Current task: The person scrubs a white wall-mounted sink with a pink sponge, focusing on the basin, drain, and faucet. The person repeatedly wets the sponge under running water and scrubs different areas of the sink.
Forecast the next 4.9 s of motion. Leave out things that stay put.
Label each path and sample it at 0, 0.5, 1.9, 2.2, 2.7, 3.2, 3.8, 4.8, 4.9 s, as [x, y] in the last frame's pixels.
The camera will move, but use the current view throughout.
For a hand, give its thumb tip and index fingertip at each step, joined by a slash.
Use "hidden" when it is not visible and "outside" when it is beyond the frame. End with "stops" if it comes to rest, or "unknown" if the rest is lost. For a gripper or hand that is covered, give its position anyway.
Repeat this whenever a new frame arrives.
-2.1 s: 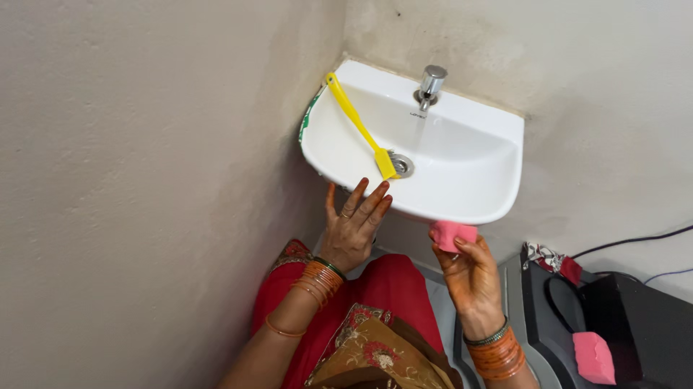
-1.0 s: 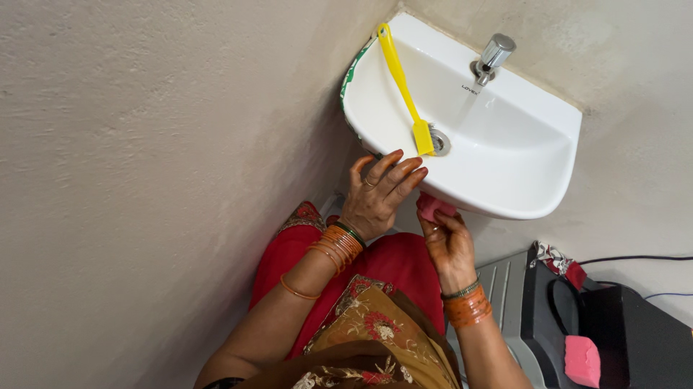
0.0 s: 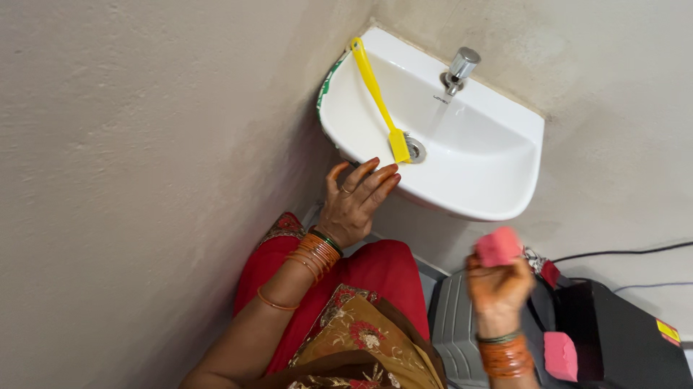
small pink sponge: [499, 246] [398, 207] [381, 204] [382, 187] [386, 186] [394, 195] [380, 188] [370, 180] [372, 182]
left hand: [366, 198]/[396, 176] [363, 199]/[381, 168] [376, 212]/[371, 203] [376, 189]/[375, 175] [382, 189]/[378, 174] [387, 195]/[382, 188] [370, 193]/[365, 188] [365, 180]/[360, 171] [367, 181]/[361, 173]
right hand: [513, 253]/[505, 237] [407, 213]/[404, 199] [389, 216]/[386, 210] [393, 195]/[389, 186] [396, 198]/[398, 183] [406, 209]/[402, 205] [389, 206]/[383, 202] [380, 195]/[375, 191] [382, 197]/[377, 192]

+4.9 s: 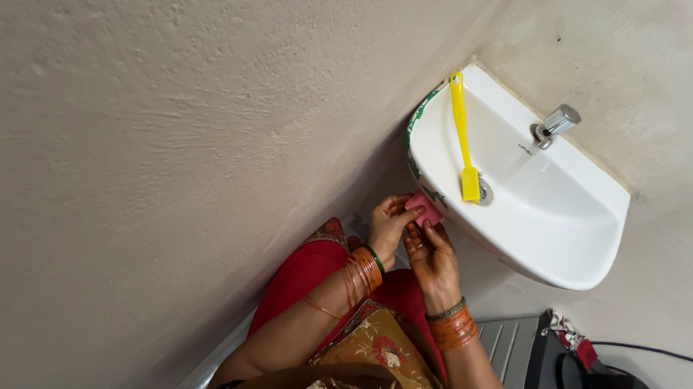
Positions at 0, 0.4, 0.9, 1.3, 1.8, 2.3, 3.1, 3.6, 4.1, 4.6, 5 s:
small pink sponge: [423, 210] [458, 226] [486, 276] [422, 207] [418, 199] [414, 191] [426, 199] [452, 227] [408, 178] [403, 171] [399, 173]
left hand: [421, 209]/[415, 199] [463, 233]/[448, 215] [488, 297]/[484, 261] [420, 212]/[415, 197] [422, 182]/[431, 177] [409, 195]/[410, 178] [423, 204]/[419, 190] [450, 238]/[443, 211] [400, 182]/[403, 171] [398, 174]/[405, 159] [395, 171]/[398, 161]
right hand: [429, 226]/[424, 220] [465, 246]/[456, 234] [486, 294]/[478, 277] [427, 220]/[420, 216] [440, 197]/[431, 186] [420, 205]/[428, 195] [433, 219]/[430, 207] [452, 248]/[444, 233] [414, 191]/[409, 182] [411, 187]/[410, 174] [400, 192]/[403, 176]

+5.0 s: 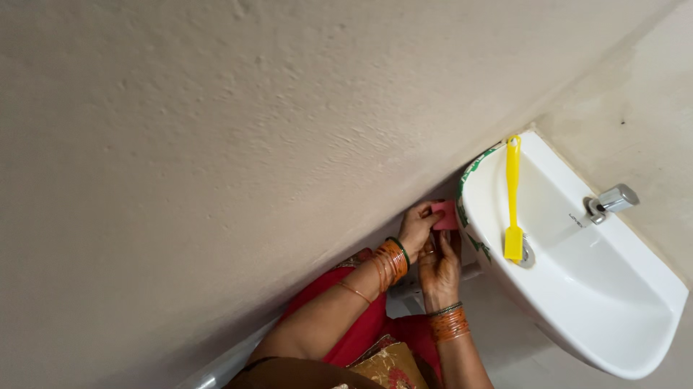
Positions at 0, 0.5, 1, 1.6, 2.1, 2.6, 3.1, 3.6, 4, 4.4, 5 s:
small pink sponge: [444, 215] [443, 218] [439, 230] [438, 202] [433, 195] [441, 211] [453, 236] [470, 269] [494, 302] [462, 253] [460, 230]
left hand: [441, 213]/[445, 204] [443, 217]/[441, 208] [434, 241]/[435, 216] [438, 203]/[448, 204] [427, 202]/[432, 192] [441, 222]/[438, 208] [454, 255]/[451, 237] [467, 285]/[466, 269] [483, 314]/[491, 301] [449, 268]/[456, 239] [450, 247]/[461, 220]
right hand: [443, 234]/[447, 219] [446, 241]/[447, 222] [435, 251]/[436, 229] [438, 226]/[438, 215] [430, 225]/[427, 207] [441, 237]/[433, 218] [455, 260]/[444, 238] [469, 289]/[459, 269] [484, 319]/[470, 291] [437, 294]/[433, 269] [467, 245]/[471, 227]

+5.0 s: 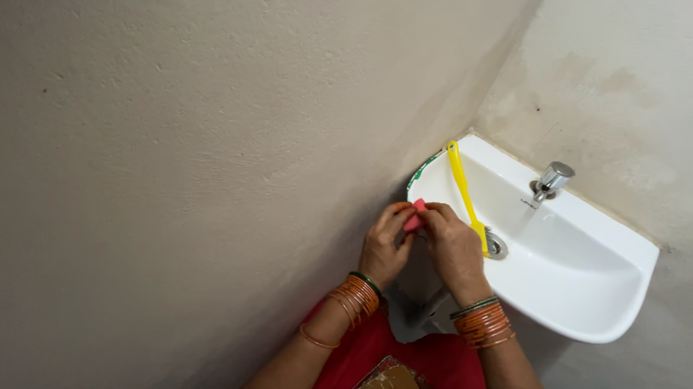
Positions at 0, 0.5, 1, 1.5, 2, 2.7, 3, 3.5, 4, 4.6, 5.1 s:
small pink sponge: [415, 216] [439, 244] [485, 276] [473, 267] [434, 178] [436, 223] [451, 246] [487, 271] [529, 305] [578, 328] [610, 320]
left hand: [412, 234]/[414, 208] [431, 260]/[440, 235] [477, 294]/[485, 265] [461, 268]/[475, 253] [423, 171]/[439, 160] [435, 223]/[434, 218] [454, 253]/[455, 241] [484, 280]/[484, 267] [515, 313]/[524, 301] [565, 338]/[565, 328] [557, 316]/[596, 301]
right hand: [423, 227]/[421, 211] [453, 248]/[452, 242] [495, 283]/[495, 274] [471, 267]/[482, 257] [432, 167]/[438, 158] [433, 226]/[436, 222] [458, 249]/[452, 238] [490, 274]/[485, 262] [528, 304]/[516, 286] [582, 323]/[562, 308] [602, 327]/[610, 308]

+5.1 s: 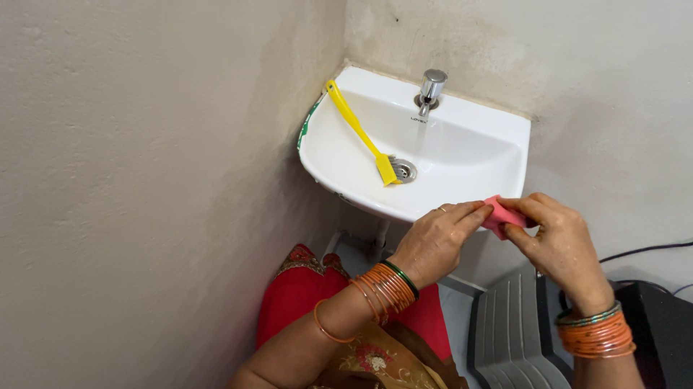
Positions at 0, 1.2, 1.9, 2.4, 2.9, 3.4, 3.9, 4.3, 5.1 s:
small pink sponge: [502, 217] [520, 216] [531, 169] [533, 130] [531, 137] [542, 133] [528, 153] [519, 210] [536, 219]
left hand: [459, 231]/[486, 205] [491, 223]/[515, 204] [528, 230]/[529, 177] [520, 224]/[532, 185] [527, 226]/[532, 186] [533, 235]/[524, 184] [532, 235]/[518, 179] [520, 206]/[520, 160] [512, 217]/[532, 189]
right hand: [500, 226]/[504, 205] [517, 221]/[522, 205] [541, 178]/[541, 167] [542, 138]/[543, 127] [543, 141]/[535, 133] [554, 137]/[549, 122] [531, 156]/[523, 152] [522, 207]/[518, 204] [536, 228]/[537, 209]

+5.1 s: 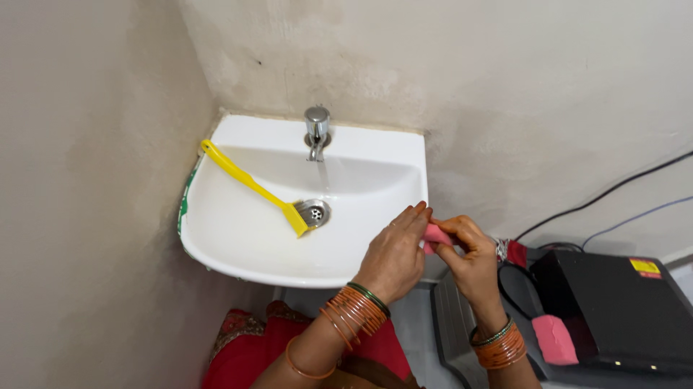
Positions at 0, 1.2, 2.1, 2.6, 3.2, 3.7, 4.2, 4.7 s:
small pink sponge: [436, 237] [407, 266] [375, 131] [342, 133] [371, 158] [409, 170] [402, 212] [399, 246]
left hand: [411, 244]/[425, 209] [389, 236]/[399, 206] [380, 248]/[379, 219] [379, 248]/[377, 217] [380, 248]/[377, 219] [382, 250]/[378, 220] [380, 250]/[373, 218] [379, 256]/[380, 233]
right hand: [438, 246]/[434, 226] [414, 279]/[409, 258] [373, 136]/[380, 127] [347, 142]/[341, 130] [377, 157]/[372, 158] [412, 169]/[409, 168] [409, 213]/[404, 205] [395, 250]/[394, 240]

